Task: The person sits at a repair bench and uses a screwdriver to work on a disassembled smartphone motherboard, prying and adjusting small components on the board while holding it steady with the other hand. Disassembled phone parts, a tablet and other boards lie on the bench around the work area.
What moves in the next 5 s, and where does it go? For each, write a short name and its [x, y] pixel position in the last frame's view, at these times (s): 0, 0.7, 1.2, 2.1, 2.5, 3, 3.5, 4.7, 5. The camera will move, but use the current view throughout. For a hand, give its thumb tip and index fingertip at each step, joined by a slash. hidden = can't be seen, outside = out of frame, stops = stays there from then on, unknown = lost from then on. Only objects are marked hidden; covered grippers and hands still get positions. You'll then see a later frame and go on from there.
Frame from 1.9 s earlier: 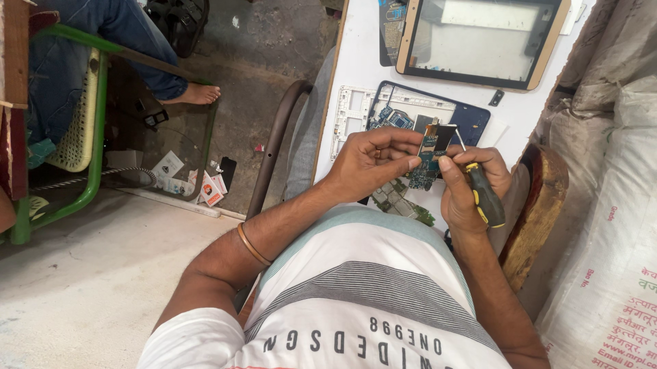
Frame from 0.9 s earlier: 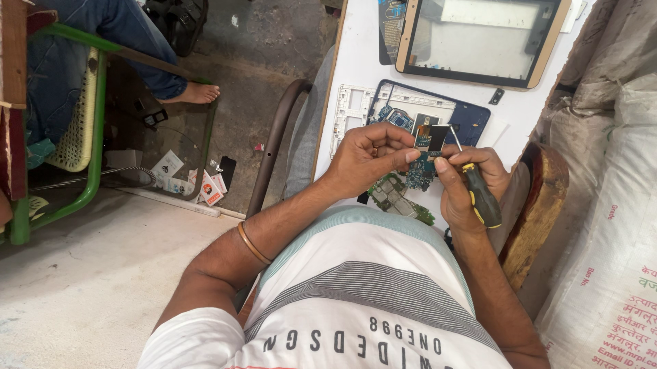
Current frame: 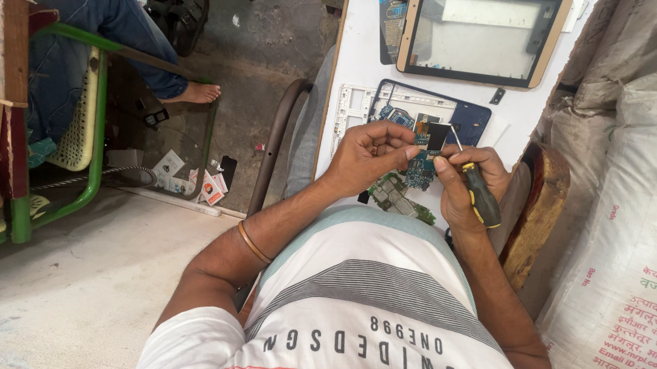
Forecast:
blue phone motherboard with small black screen: [425, 155] [403, 125] [400, 118] [399, 107] [403, 116] [403, 117] stops
black and yellow screwdriver: [476, 183] [487, 202] [429, 202] [469, 170] [435, 176] [440, 177] stops
left hand: [411, 155]/[414, 143] [391, 122]/[392, 118] [389, 111]/[390, 111] [381, 105]/[380, 110] [385, 113]/[382, 116] [387, 115]/[383, 118] [387, 116]/[383, 117] [390, 119]/[388, 120] [390, 118]/[389, 117]
right hand: [441, 162]/[456, 159] [491, 209]/[455, 177] [400, 219]/[421, 180] [455, 175]/[472, 161] [426, 175]/[438, 163] [431, 177]/[438, 165] stops

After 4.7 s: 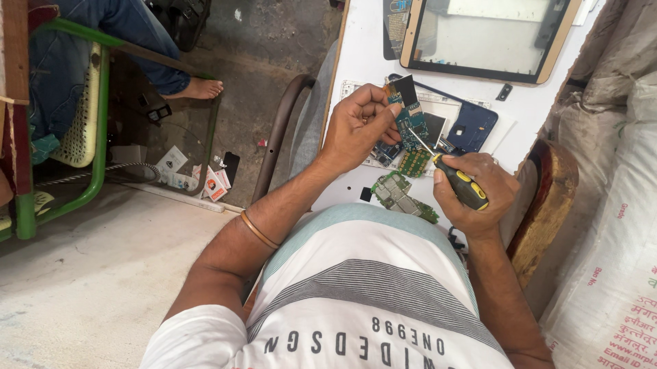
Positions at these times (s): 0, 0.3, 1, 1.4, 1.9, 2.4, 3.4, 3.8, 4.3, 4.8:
right hand: [441, 171]/[449, 160] [437, 172]/[447, 161] [436, 174]/[444, 162] [433, 171]/[441, 160] [438, 174]/[446, 162] [437, 168]/[445, 156] [434, 174]/[443, 162] [430, 171]/[440, 160] [428, 172]/[437, 162] [432, 176]/[441, 164]

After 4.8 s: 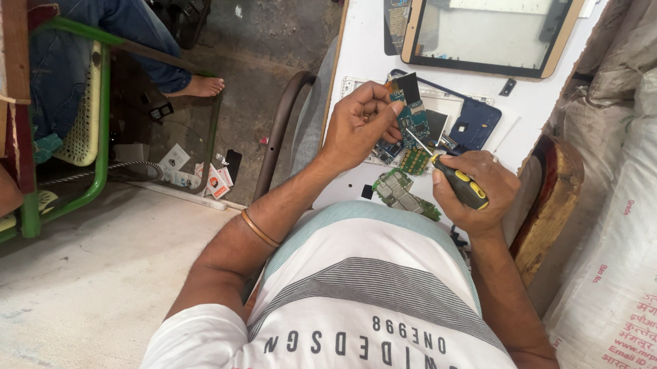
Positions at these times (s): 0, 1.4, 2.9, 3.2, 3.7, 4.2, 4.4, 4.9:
black and yellow screwdriver: [448, 171] [449, 164] [459, 166] [450, 169] [465, 162] [452, 164] [452, 167] [454, 170]
right hand: [438, 170]/[446, 158] [439, 165]/[449, 154] [449, 166]/[459, 155] [441, 169]/[451, 157] [456, 163]/[468, 151] [443, 165]/[453, 154] [443, 170]/[452, 158] [445, 171]/[454, 159]

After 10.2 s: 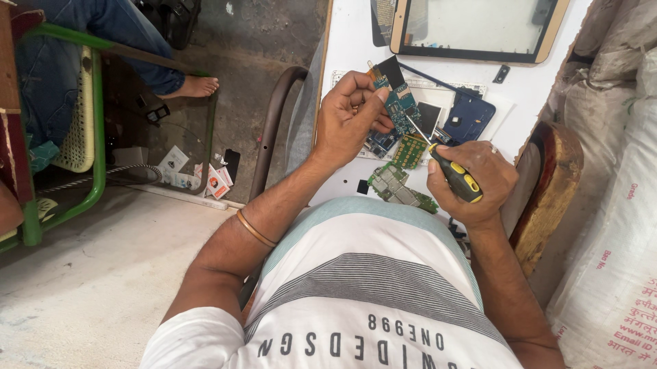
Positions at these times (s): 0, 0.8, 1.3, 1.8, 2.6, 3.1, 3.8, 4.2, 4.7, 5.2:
blue phone motherboard with small black screen: [397, 95] [396, 95] [396, 96] [396, 98] [396, 96] [396, 94] [397, 94] [398, 96] [402, 108] [425, 147]
black and yellow screwdriver: [443, 161] [455, 157] [466, 153] [463, 154] [462, 154] [477, 143] [477, 143] [476, 144] [482, 140] [478, 134]
left hand: [382, 93]/[382, 93] [379, 93]/[380, 91] [380, 94]/[381, 94] [381, 96]/[381, 96] [380, 93]/[380, 93] [379, 90]/[379, 90] [379, 90]/[381, 90] [380, 92]/[382, 91] [389, 104]/[388, 100] [413, 143]/[412, 138]
right hand: [435, 160]/[443, 151] [447, 158]/[455, 147] [457, 153]/[466, 144] [454, 155]/[463, 147] [447, 152]/[459, 144] [465, 145]/[481, 132] [465, 145]/[480, 134] [465, 146]/[479, 136] [466, 147]/[477, 136] [450, 156]/[474, 135]

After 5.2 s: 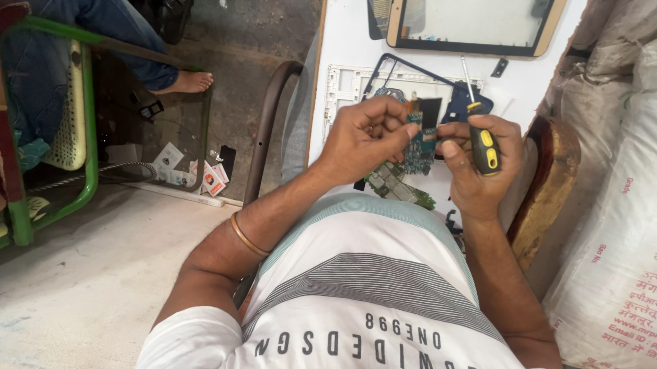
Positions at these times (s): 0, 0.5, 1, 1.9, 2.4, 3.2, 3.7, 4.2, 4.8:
blue phone motherboard with small black screen: [422, 135] [426, 149] [426, 150] [429, 150] [429, 148] [420, 144] [420, 144] [418, 151] [417, 151]
black and yellow screwdriver: [477, 121] [465, 126] [464, 129] [471, 127] [472, 129] [472, 129] [472, 130] [468, 139] [468, 140]
left hand: [410, 131]/[409, 126] [413, 155]/[420, 137] [413, 154]/[417, 137] [411, 152]/[418, 136] [412, 150]/[418, 131] [402, 137]/[408, 123] [402, 137]/[408, 122] [403, 142]/[411, 129] [402, 142]/[411, 129]
right hand: [448, 144]/[473, 122] [443, 145]/[465, 128] [443, 146]/[462, 129] [445, 144]/[469, 127] [444, 144]/[471, 128] [450, 144]/[470, 130] [446, 144]/[469, 130] [438, 157]/[467, 141] [440, 161]/[467, 145]

